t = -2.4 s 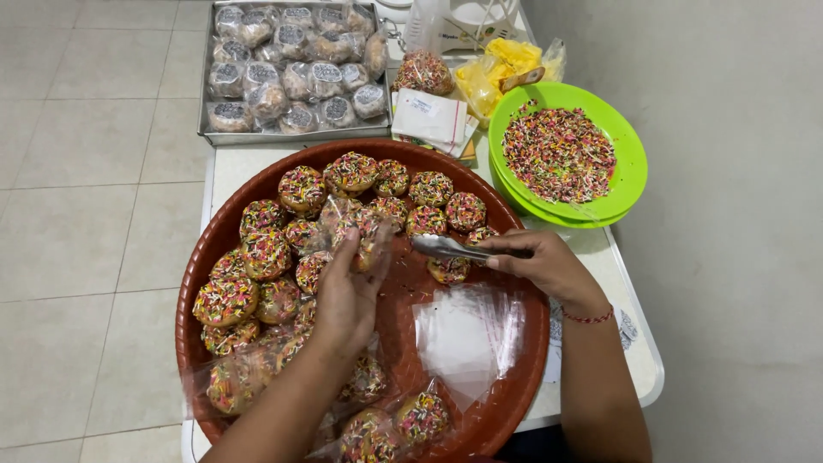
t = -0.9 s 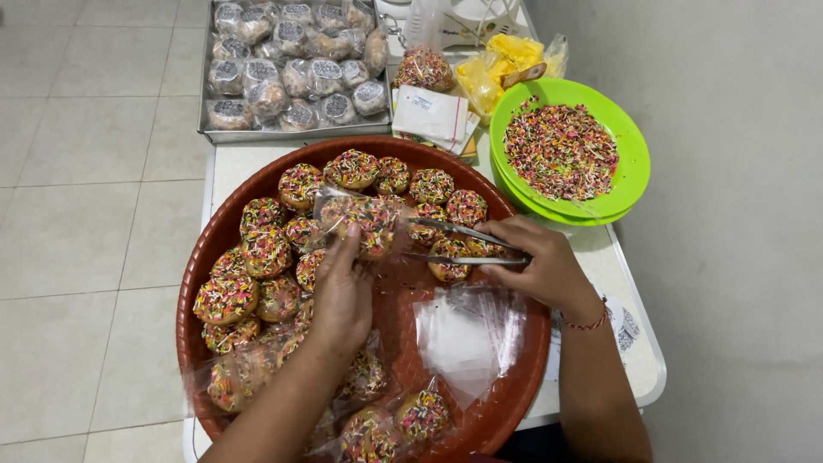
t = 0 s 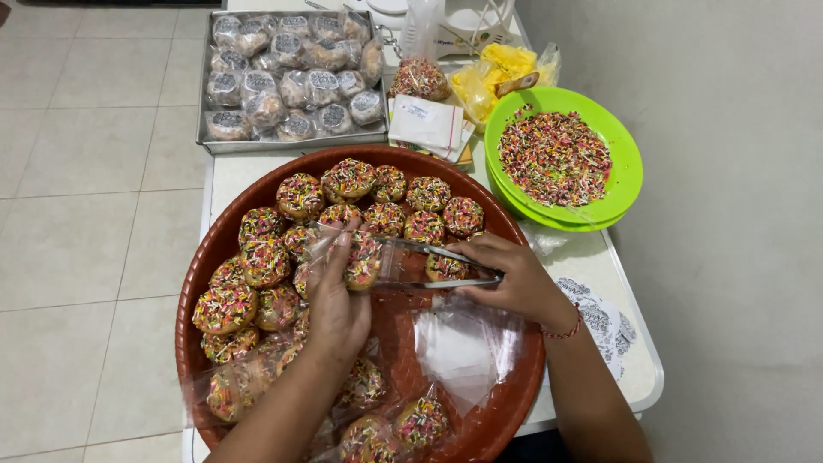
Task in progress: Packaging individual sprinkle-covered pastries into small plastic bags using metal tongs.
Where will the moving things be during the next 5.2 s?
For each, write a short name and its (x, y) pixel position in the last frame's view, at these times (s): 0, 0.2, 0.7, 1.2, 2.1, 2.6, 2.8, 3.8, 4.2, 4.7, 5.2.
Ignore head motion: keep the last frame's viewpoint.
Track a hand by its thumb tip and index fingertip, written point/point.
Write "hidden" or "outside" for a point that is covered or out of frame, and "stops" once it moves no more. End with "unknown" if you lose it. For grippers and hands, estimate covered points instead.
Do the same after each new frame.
metal tongs: (444, 266) (441, 265) (438, 266) (438, 264) (435, 264) (441, 258) (446, 254) (441, 243) stops
bagged sprinkle pastry: (356, 260) (354, 260) (349, 259) (349, 253) (349, 255) (354, 244) (343, 235) (352, 243) (346, 224) (325, 365) (348, 414)
left hand: (346, 239)/(342, 227) (351, 241)/(340, 231) (359, 247)/(341, 253) (366, 247)/(336, 257) (384, 241)/(391, 241) (364, 240)/(339, 231) (347, 239)/(320, 232) (339, 237)/(325, 236) (321, 248)/(325, 245) (318, 362)/(320, 333) (332, 429)/(313, 386)
right hand: (459, 290)/(450, 247) (455, 291)/(447, 248) (451, 288)/(443, 246) (449, 287)/(444, 247) (445, 288)/(439, 248) (452, 280)/(449, 235) (459, 278)/(455, 231) (454, 270)/(452, 224) (454, 267)/(454, 224) (451, 273)/(451, 230) (452, 274)/(450, 230)

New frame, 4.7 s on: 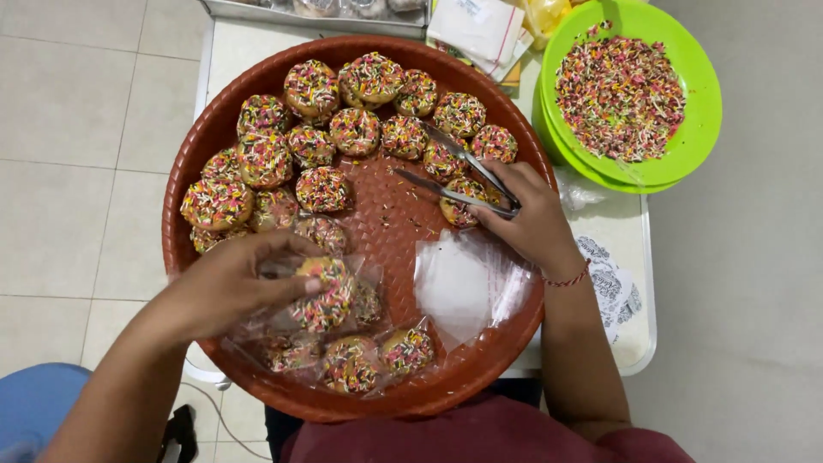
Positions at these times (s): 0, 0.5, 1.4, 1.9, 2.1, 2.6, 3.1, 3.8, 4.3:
metal tongs: (465, 180) (469, 175) (499, 164) (506, 168) (495, 173) (489, 180) (483, 179) (504, 185) (504, 185)
bagged sprinkle pastry: (323, 293) (342, 339) (369, 373) stops
small clear plastic bag: hidden hidden hidden hidden hidden (467, 280) (463, 271) (459, 258) (464, 269)
left hand: (315, 283)/(320, 251) (322, 346)/(307, 301) (387, 180)/(385, 173) (411, 250)/(419, 228) (442, 307)/(443, 285) (439, 291)/(444, 283) (446, 275)/(444, 268) (419, 242)/(418, 241) (442, 264)/(448, 239)
right hand: (472, 209)/(483, 160) (473, 210)/(482, 159) (486, 193)/(508, 145) (485, 196)/(508, 148) (480, 199)/(498, 146) (476, 204)/(493, 152) (474, 211)/(492, 155) (486, 208)/(471, 180) (463, 245)/(458, 236)

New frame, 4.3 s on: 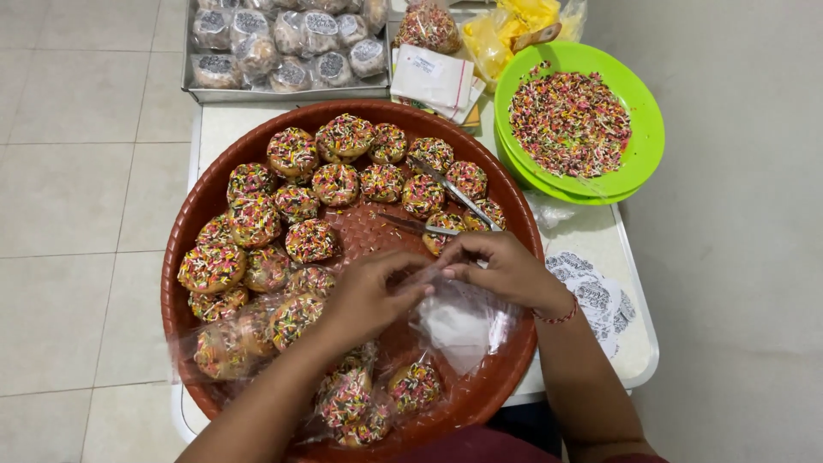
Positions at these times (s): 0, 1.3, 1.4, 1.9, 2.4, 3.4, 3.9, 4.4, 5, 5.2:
metal tongs: (444, 210) (444, 210) (444, 210) (444, 210) (444, 210) (444, 210) (444, 210) (442, 206) (447, 190) (446, 206)
small clear plastic bag: (447, 296) (441, 295) (443, 297) (440, 310) (409, 251) (423, 253) (378, 228) (331, 207) (287, 201) (242, 193)
left hand: (425, 293)/(428, 268) (415, 269)/(409, 261) (418, 274)/(416, 259) (437, 293)/(443, 269) (447, 284)/(451, 254) (408, 250)/(390, 198) (353, 216)/(358, 201) (296, 197)/(313, 182) (250, 192)/(274, 171) (194, 194)/(218, 165)
right hand: (442, 272)/(437, 265) (426, 279)/(417, 263) (426, 284)/(418, 266) (442, 338)/(426, 313) (418, 334)/(428, 285) (419, 330)/(392, 253) (439, 273)/(423, 249) (452, 239)/(463, 179) (458, 226)/(474, 169) (461, 248)/(465, 192)

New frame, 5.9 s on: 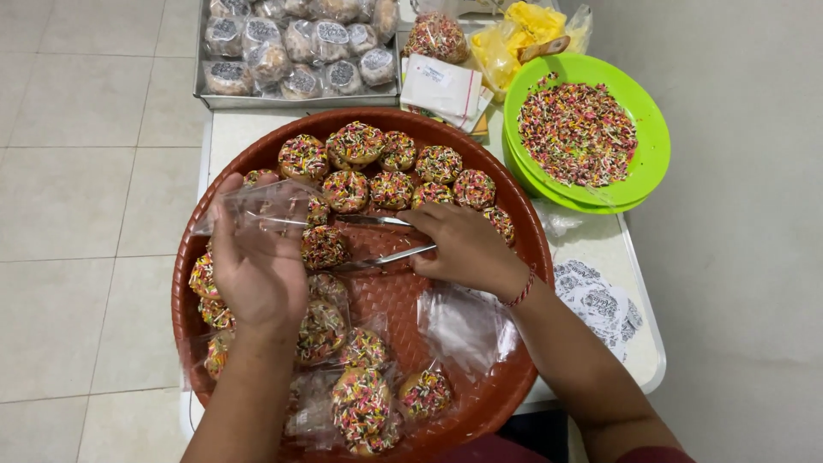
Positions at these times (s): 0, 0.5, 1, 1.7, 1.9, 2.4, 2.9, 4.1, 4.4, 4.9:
metal tongs: (386, 242) (373, 244) (440, 228) (465, 235) (466, 228) (468, 226) (456, 228) (442, 230) stops
sprinkle-covered pastry: (323, 247) (325, 246) (384, 218) (407, 224) (407, 216) (408, 211) (402, 215) (386, 215) (380, 212) (373, 204)
small clear plastic bag: (255, 210) (258, 210) (278, 208) (345, 217) (351, 214) (367, 212) (370, 211) (366, 215) (362, 211) (353, 201)
left hand: (215, 211)/(235, 179) (219, 214)/(237, 179) (243, 204)/(258, 180) (314, 203)/(318, 180) (322, 205)/(320, 179) (346, 218)/(334, 177) (355, 223)/(337, 175) (378, 219)/(332, 199) (367, 214)/(320, 197) (348, 206)/(329, 194)
right hand: (417, 264)/(402, 220) (401, 263)/(387, 226) (465, 255)/(453, 211) (492, 255)/(481, 213) (494, 250)/(483, 209) (490, 247)/(484, 208) (481, 251)/(475, 209) (462, 250)/(460, 214) (475, 250)/(471, 210) (466, 250)/(463, 209)

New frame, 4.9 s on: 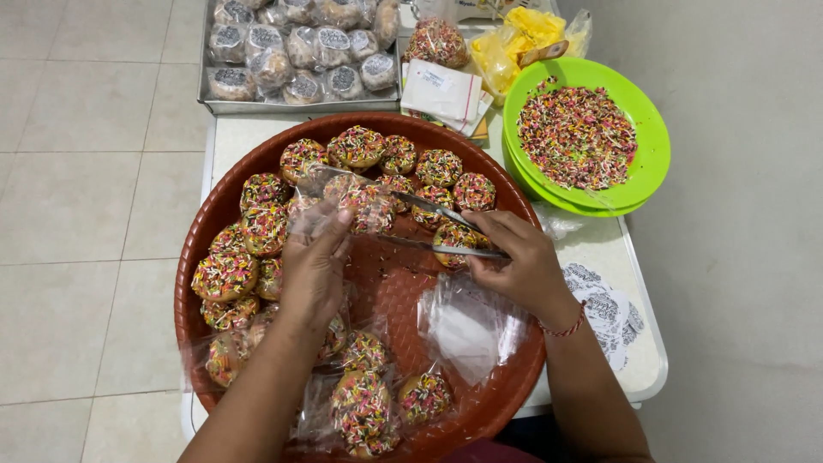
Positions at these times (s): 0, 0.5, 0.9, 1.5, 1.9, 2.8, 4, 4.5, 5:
metal tongs: (437, 230) (431, 229) (435, 232) (436, 233) (438, 232) (436, 235) (425, 275) (431, 280) (443, 273)
sprinkle-covered pastry: (368, 210) (365, 210) (363, 210) (361, 215) (363, 215) (359, 217) (314, 202) (335, 211) (350, 300)
small clear plastic bag: (352, 206) (353, 205) (358, 208) (366, 215) (369, 215) (369, 219) (325, 205) (343, 219) (349, 305)
left hand: (347, 211)/(329, 199) (361, 218)/(331, 201) (366, 220)/(337, 201) (374, 233)/(354, 214) (358, 210)/(352, 210) (371, 232)/(339, 216) (332, 207)/(290, 203) (346, 229)/(308, 206) (332, 304)/(341, 273)
right hand: (464, 255)/(462, 214) (463, 254)/(458, 218) (460, 256)/(457, 218) (459, 258)/(457, 221) (458, 257)/(457, 223) (457, 259)/(456, 223) (438, 308)/(440, 252) (447, 268)/(457, 259) (448, 260)/(454, 252)

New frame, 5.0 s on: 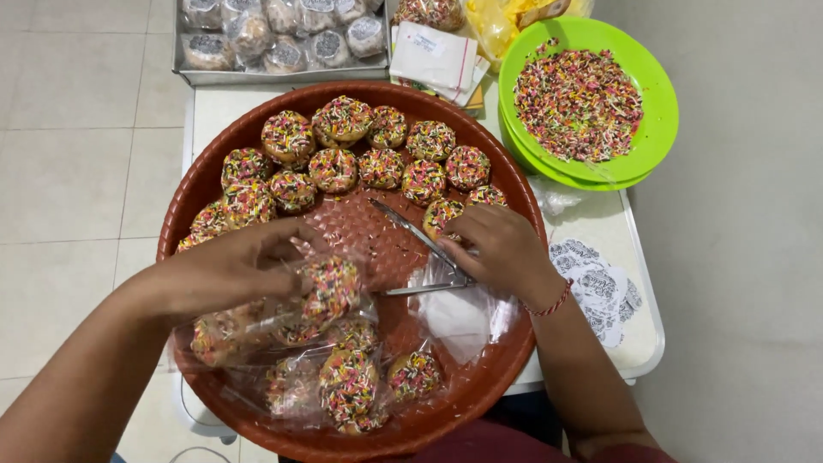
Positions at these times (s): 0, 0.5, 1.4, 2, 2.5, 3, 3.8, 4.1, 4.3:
sprinkle-covered pastry: (329, 287) (276, 367) (263, 366) (263, 366) (263, 366) (263, 366) hidden hidden hidden
small clear plastic bag: (332, 291) (279, 370) (261, 369) (261, 369) (261, 369) (261, 369) hidden hidden hidden
small clear plastic bag: hidden hidden (481, 298) (481, 294) (489, 277) (445, 300) (424, 322) (423, 309) (429, 304)
left hand: (312, 290)/(325, 256) (247, 360)/(271, 341) (431, 307)/(425, 303) (426, 265)/(425, 254) (430, 270)/(423, 234) (432, 277)/(433, 274) (432, 273)/(432, 287) (414, 255)/(423, 261) (418, 251)/(418, 246)
right hand: (438, 241)/(446, 232) (440, 242)/(447, 237) (503, 250)/(495, 251) (488, 282)/(485, 271) (510, 246)/(499, 219) (453, 262)/(447, 224) (468, 284)/(453, 286) (444, 299)/(437, 290) (433, 300)/(428, 294)

